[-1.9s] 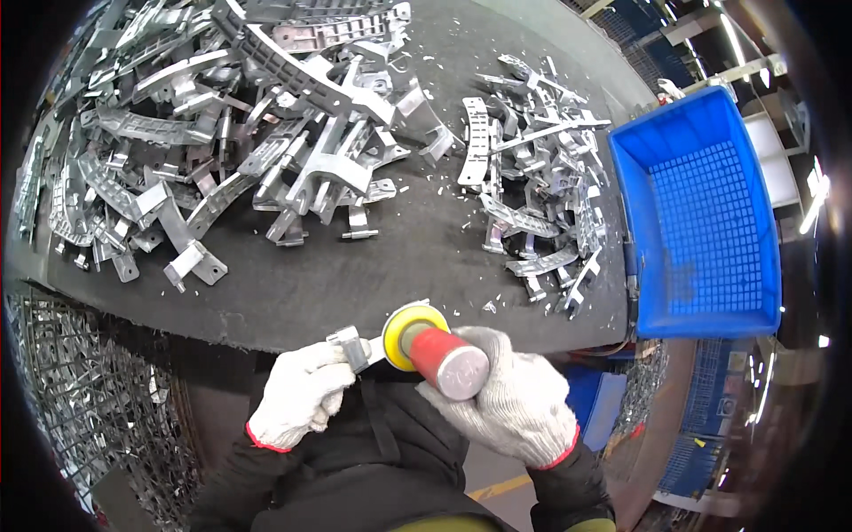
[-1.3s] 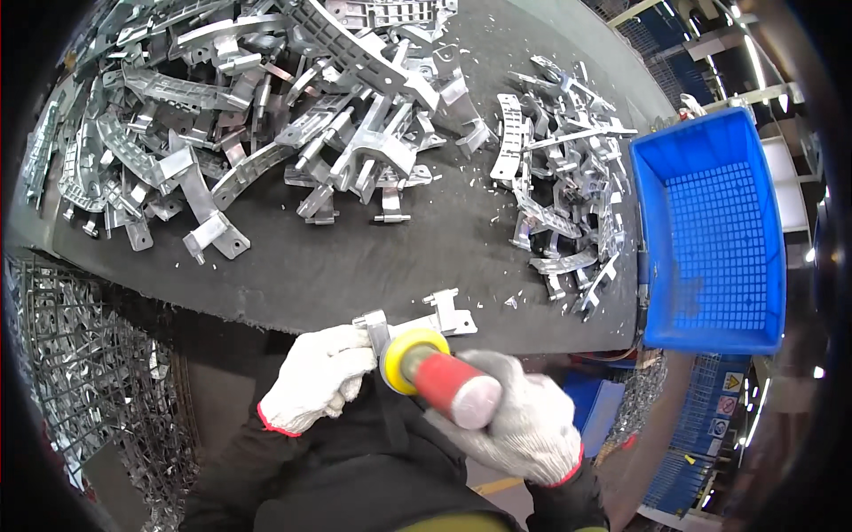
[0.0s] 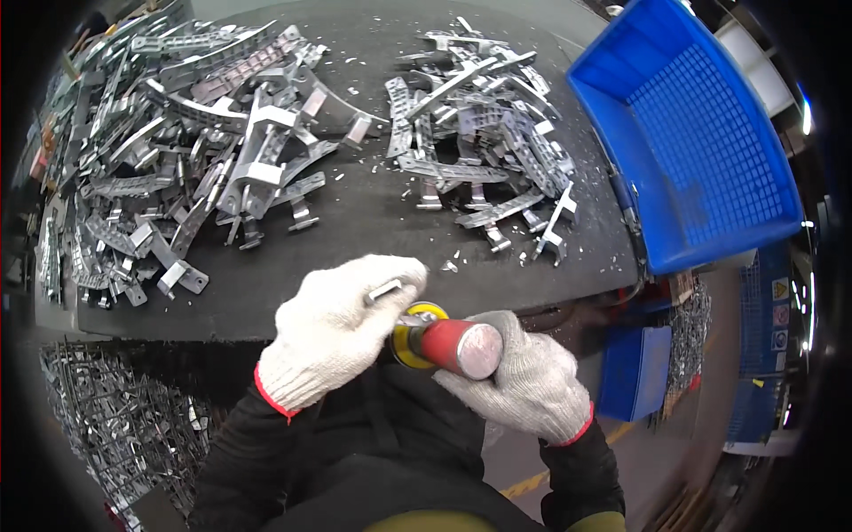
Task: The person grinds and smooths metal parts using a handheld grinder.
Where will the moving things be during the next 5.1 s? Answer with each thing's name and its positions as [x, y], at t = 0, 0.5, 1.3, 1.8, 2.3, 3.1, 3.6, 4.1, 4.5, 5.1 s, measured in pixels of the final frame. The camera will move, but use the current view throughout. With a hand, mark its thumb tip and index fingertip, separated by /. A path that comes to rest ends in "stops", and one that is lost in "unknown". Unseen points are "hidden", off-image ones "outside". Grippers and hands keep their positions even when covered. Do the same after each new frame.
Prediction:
red handheld grinder with yellow disc: [446, 343] [520, 387] [511, 372] [488, 359] [514, 372] [612, 331] [645, 313] [484, 386] [475, 374] [390, 357]
curved metal hinge bracket: [397, 303] [404, 322] [330, 312] [359, 322] hidden hidden hidden hidden hidden hidden
curved metal hinge bracket: [554, 222] [554, 222] [554, 222] [554, 222] [554, 222] [516, 217] [479, 239] [407, 280] [355, 335] [360, 335]
left hand: [398, 292]/[413, 278] [401, 310]/[414, 294] [289, 224]/[325, 250] [326, 240]/[369, 277] [514, 226]/[504, 191] [554, 200]/[550, 198] [566, 200]/[565, 189] [365, 292]/[378, 270] [313, 363]/[329, 354] [314, 362]/[327, 358]
right hand: [441, 380]/[481, 329] [493, 430]/[540, 362] [491, 411]/[532, 363] [465, 410]/[504, 352] [495, 401]/[539, 369] [488, 405]/[516, 373] [466, 394]/[473, 391] [493, 403]/[504, 388] [461, 408]/[498, 359] [389, 400]/[409, 326]

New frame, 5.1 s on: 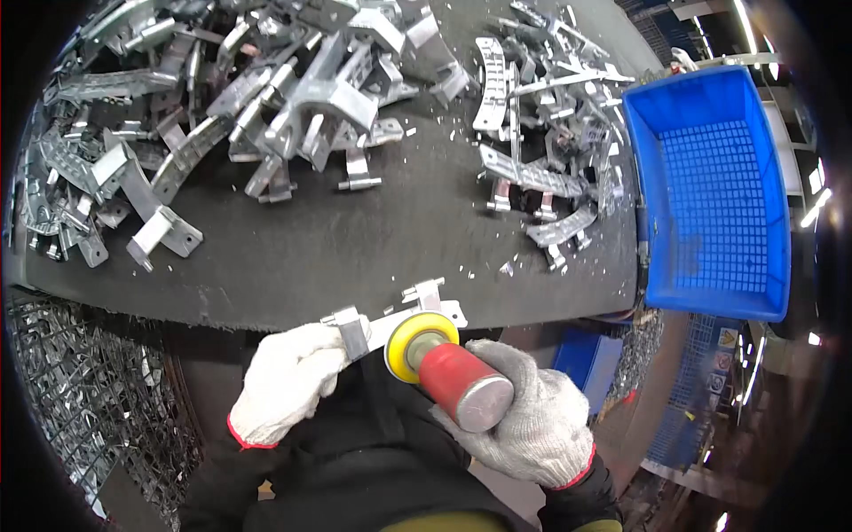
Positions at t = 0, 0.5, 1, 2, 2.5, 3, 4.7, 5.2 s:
red handheld grinder with yellow disc: [449, 371] [395, 371] [434, 409] [550, 401] [560, 423] [550, 399] [514, 384] [458, 325]
curved metal hinge bracket: [389, 327] [405, 317] [366, 327] [508, 355] [500, 351] [393, 303] hidden hidden
curved metal hinge bracket: [562, 229] [562, 229] [562, 229] [562, 229] [562, 229] [562, 229] [402, 313] [382, 326]
left hand: [335, 356]/[346, 350] [337, 352]/[353, 347] [321, 351]/[323, 293] [518, 348]/[523, 336] [515, 348]/[519, 334] [417, 236]/[428, 214] [349, 357]/[359, 326] [346, 358]/[355, 343]
right hand: [436, 415]/[482, 343] [403, 419]/[430, 347] [435, 444]/[468, 391] [534, 428]/[577, 390] [536, 461]/[585, 408] [526, 428]/[574, 393] [497, 417]/[536, 381] [452, 377]/[498, 308]

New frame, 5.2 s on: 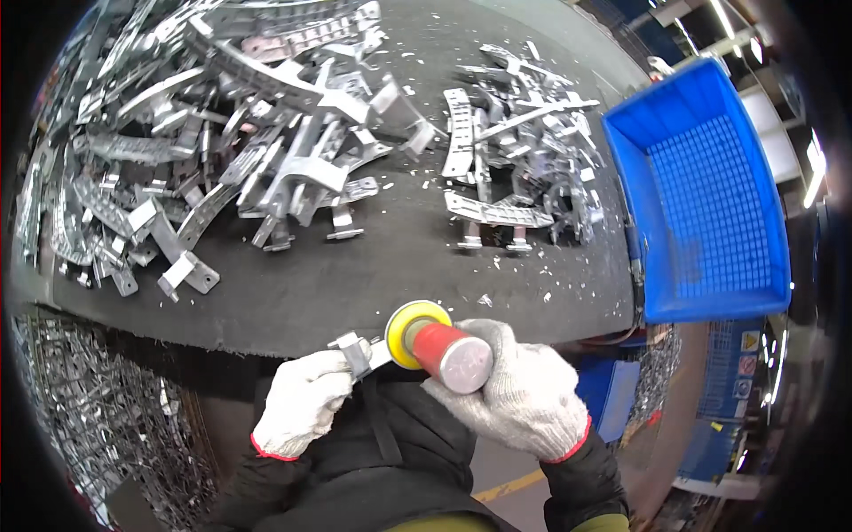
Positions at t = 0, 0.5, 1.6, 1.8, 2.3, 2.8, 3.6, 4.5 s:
red handheld grinder with yellow disc: [438, 347] [448, 356] [434, 416] [488, 427] [501, 394] [543, 427] [539, 412] [522, 393]
curved metal hinge bracket: [378, 352] [385, 349] [372, 350] [442, 358] [525, 357] [510, 371] [421, 354] outside
left hand: [345, 380]/[355, 368] [351, 383]/[360, 371] [327, 375]/[338, 355] [364, 346]/[396, 317] [479, 332]/[495, 318] [482, 351]/[498, 342] [371, 237]/[382, 257] unknown
right hand: [435, 393]/[474, 331] [444, 403]/[476, 332] [437, 452]/[459, 402] [473, 461]/[511, 415] [488, 429]/[529, 377] [527, 461]/[563, 416] [514, 440]/[561, 404] [502, 427]/[545, 387]

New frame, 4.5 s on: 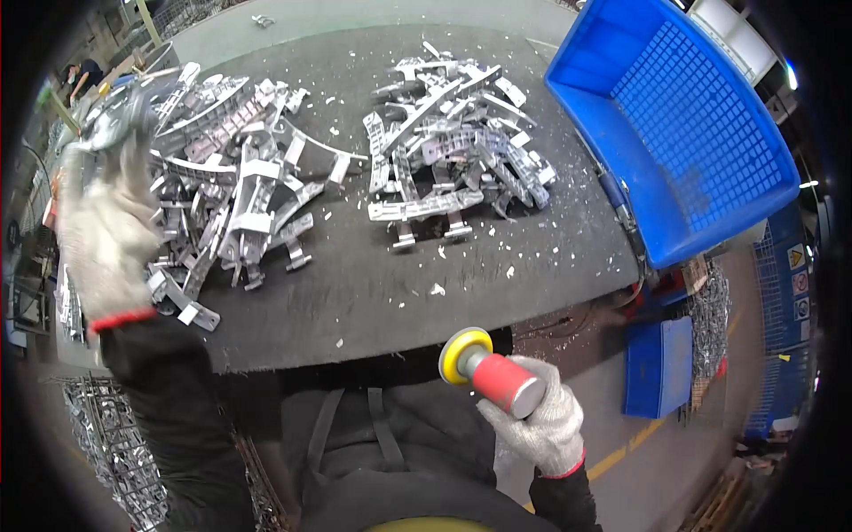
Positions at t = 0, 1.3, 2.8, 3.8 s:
red handheld grinder with yellow disc: [491, 374] [394, 357] [335, 366] [460, 388]
curved metal hinge bracket: [426, 206] [358, 353] [375, 336] [399, 327]
left hand: [93, 153]/[123, 130] [327, 379]/[345, 362] [330, 367]/[350, 363] [396, 318]/[405, 305]
right hand: [478, 412]/[516, 363] [399, 401]/[411, 332] [350, 397]/[352, 336] [453, 423]/[488, 369]

